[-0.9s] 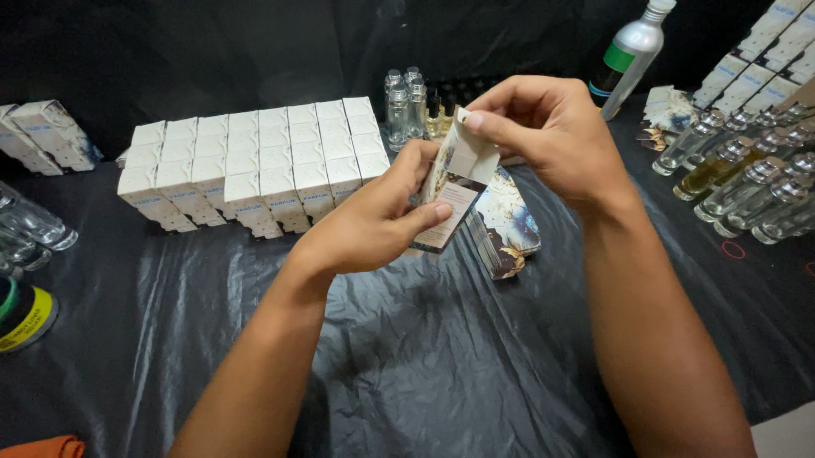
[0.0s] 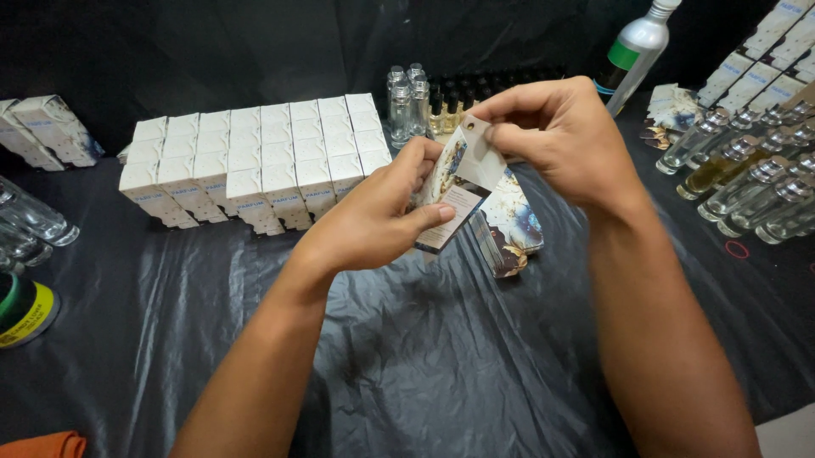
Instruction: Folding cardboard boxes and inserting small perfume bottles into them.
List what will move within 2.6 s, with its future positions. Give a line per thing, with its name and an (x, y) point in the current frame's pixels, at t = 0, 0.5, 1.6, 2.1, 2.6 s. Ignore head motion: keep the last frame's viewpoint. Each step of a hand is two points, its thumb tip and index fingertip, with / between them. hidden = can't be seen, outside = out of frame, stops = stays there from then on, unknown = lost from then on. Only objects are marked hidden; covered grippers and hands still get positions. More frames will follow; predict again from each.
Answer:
printed cardboard perfume box: (457, 184) (460, 187) (457, 186) (411, 134) (455, 209)
left hand: (453, 206)/(456, 173) (454, 210)/(458, 176) (453, 209)/(457, 177) (422, 136)/(323, 63) (454, 248)/(451, 195)
right hand: (488, 133)/(466, 119) (479, 133)/(470, 123) (479, 129)/(470, 116) (447, 174)/(438, 139) (462, 228)/(449, 148)

